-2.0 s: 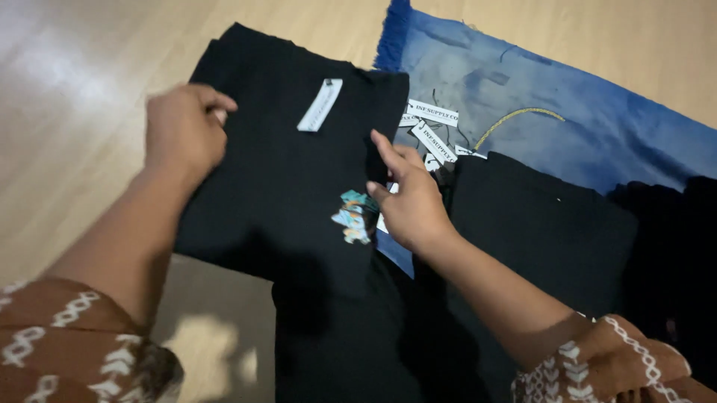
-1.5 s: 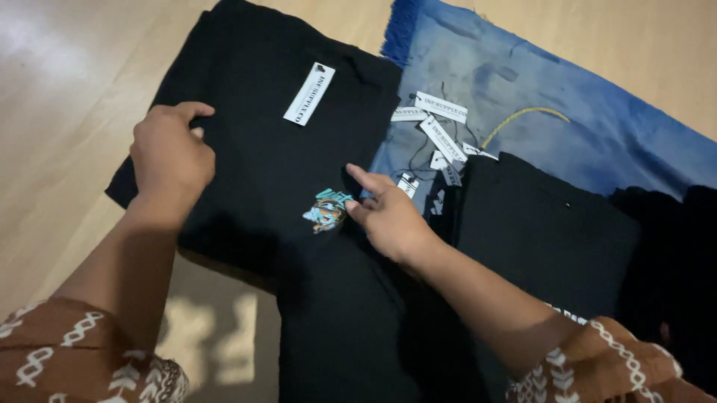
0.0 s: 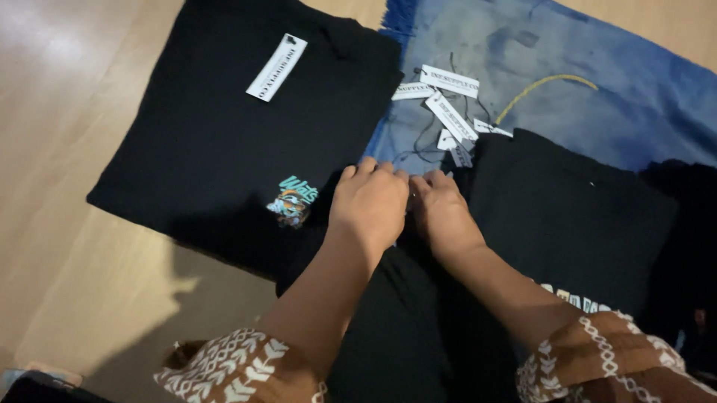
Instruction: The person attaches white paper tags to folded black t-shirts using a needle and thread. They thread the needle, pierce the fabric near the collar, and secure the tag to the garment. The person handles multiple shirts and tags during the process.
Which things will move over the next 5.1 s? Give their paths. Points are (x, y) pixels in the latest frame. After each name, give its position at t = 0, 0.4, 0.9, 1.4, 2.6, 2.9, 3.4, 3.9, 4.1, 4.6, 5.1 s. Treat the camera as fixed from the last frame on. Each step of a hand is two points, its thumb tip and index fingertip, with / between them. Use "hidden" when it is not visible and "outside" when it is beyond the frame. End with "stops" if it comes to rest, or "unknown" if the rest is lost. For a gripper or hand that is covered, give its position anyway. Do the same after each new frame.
white paper tag with black string: hidden hidden (465, 196) (511, 248) (473, 226) (473, 228) (472, 228) (463, 218) (456, 218) (460, 223) (460, 216)
left hand: (390, 201)/(393, 194) (385, 199)/(393, 191) (465, 207)/(460, 197) (514, 255)/(509, 247) (479, 214)/(476, 205) (474, 213)/(478, 200) (477, 216)/(481, 204) (483, 201)/(470, 197) (469, 198)/(465, 199) (485, 210)/(472, 197) (461, 196)/(456, 184)
right hand: (415, 206)/(409, 186) (416, 219)/(420, 209) (474, 200)/(485, 180) (554, 237)/(546, 232) (552, 224)/(534, 233) (562, 227)/(544, 235) (580, 233)/(569, 234) (586, 235)/(571, 216) (579, 234)/(567, 220) (587, 236)/(578, 223) (592, 239)/(589, 229)

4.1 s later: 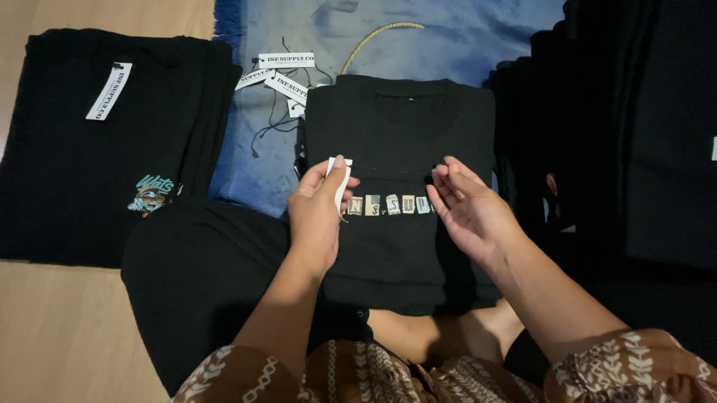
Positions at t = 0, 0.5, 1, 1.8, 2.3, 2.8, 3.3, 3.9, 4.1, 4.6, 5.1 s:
white paper tag with black string: (338, 184) (343, 187) (342, 181) (314, 148) (300, 175) (285, 186) stops
left hand: (340, 161)/(345, 164) (358, 168)/(351, 159) (329, 160)/(332, 152) (311, 139)/(290, 127) (430, 143)/(426, 135) (410, 96)/(407, 104) (406, 98)/(405, 100) (413, 89)/(412, 79) (417, 90)/(415, 81) (418, 94)/(419, 92) (420, 92)/(420, 92)
right hand: (454, 166)/(448, 157) (461, 166)/(458, 157) (469, 168)/(473, 161) (444, 149)/(446, 153) (433, 133)/(426, 141) (418, 120)/(426, 100) (432, 115)/(426, 93) (436, 96)/(437, 87) (434, 99)/(435, 89) stops

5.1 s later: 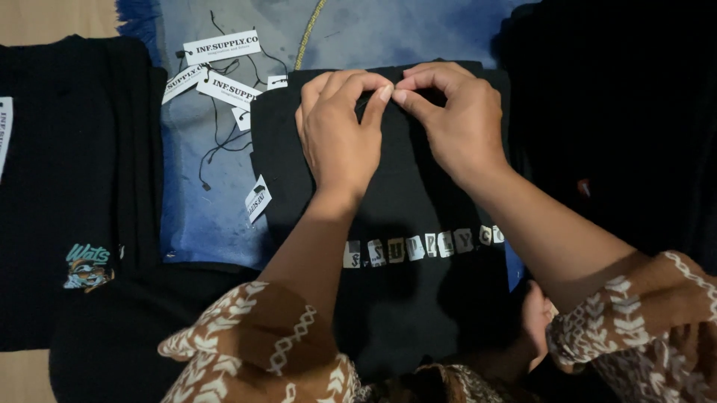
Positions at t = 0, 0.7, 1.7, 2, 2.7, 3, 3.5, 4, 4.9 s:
left hand: (387, 93)/(386, 93) (387, 94)/(388, 89) (386, 100)/(390, 98) (380, 107)/(384, 101) (385, 100)/(391, 89) (383, 107)/(391, 107) (384, 103)/(386, 99) (385, 100)/(383, 93) (384, 106)/(381, 97)
right hand: (402, 98)/(405, 92) (403, 105)/(405, 92) (407, 102)/(405, 95) (409, 103)/(405, 95) (406, 102)/(403, 96) (406, 102)/(406, 96) (401, 108)/(403, 100) (399, 100)/(400, 101) (404, 107)/(403, 110)

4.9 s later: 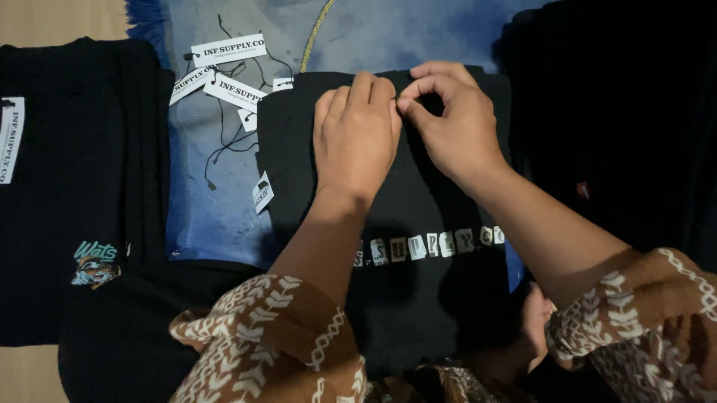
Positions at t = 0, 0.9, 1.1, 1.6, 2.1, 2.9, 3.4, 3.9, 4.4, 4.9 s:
white paper tag with black string: (262, 193) (259, 188) (275, 173) (316, 127) (373, 125) (395, 142) (379, 125) (396, 121) (394, 119) (401, 129)
left hand: (387, 104)/(384, 95) (388, 103)/(391, 84) (390, 109)/(395, 80) (389, 104)/(392, 84) (394, 137)/(360, 91) (410, 190)/(398, 137) (363, 124)/(367, 129) (407, 138)/(398, 124) (402, 142)/(389, 127) (422, 178)/(394, 115)
right hand: (407, 106)/(406, 108) (420, 85)/(419, 83) (441, 68)/(435, 67) (535, 90)/(536, 82) (525, 115)/(519, 112) (448, 155)/(442, 154) (463, 131)/(460, 133) (429, 161)/(427, 150) (427, 142)/(430, 143) (427, 165)/(417, 152)

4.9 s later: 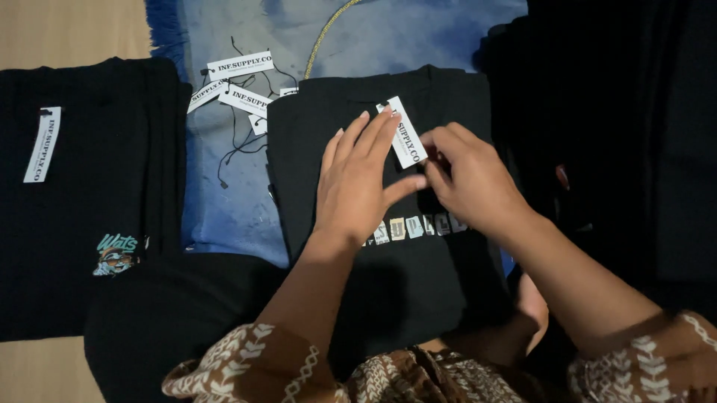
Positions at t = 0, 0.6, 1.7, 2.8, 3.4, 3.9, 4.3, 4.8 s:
white paper tag with black string: (403, 132) (382, 114) (372, 113) stops
left hand: (427, 182)/(396, 118) (376, 127)/(391, 112) (364, 113)/(366, 116) (363, 109)/(366, 113) (360, 122)/(371, 118) (360, 111)/(363, 115) stops
right hand: (432, 168)/(422, 155) (424, 135)/(399, 120) (375, 162)/(391, 146) (368, 176)/(387, 148) (386, 156)/(397, 135) (396, 158)/(400, 123) (384, 167)/(393, 150) (383, 157)/(395, 119)

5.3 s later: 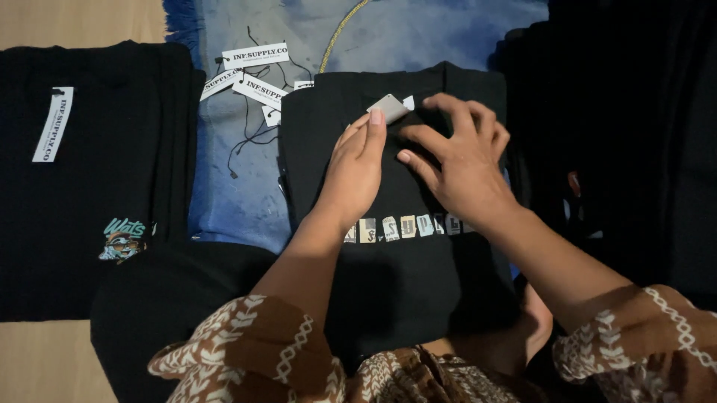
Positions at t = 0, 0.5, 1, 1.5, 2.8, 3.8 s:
white paper tag with black string: (390, 109) (388, 111) (389, 110) (398, 121) (399, 134) (399, 134)
left hand: (378, 108)/(379, 114) (379, 107)/(378, 112) (377, 110)/(378, 112) (389, 113)/(396, 115) (400, 148)/(412, 124) (414, 174)/(388, 128)
right hand: (403, 153)/(406, 134) (394, 156)/(410, 147) (399, 148)/(398, 153) (401, 156)/(424, 136) (437, 128)/(450, 86) (419, 159)/(414, 126)

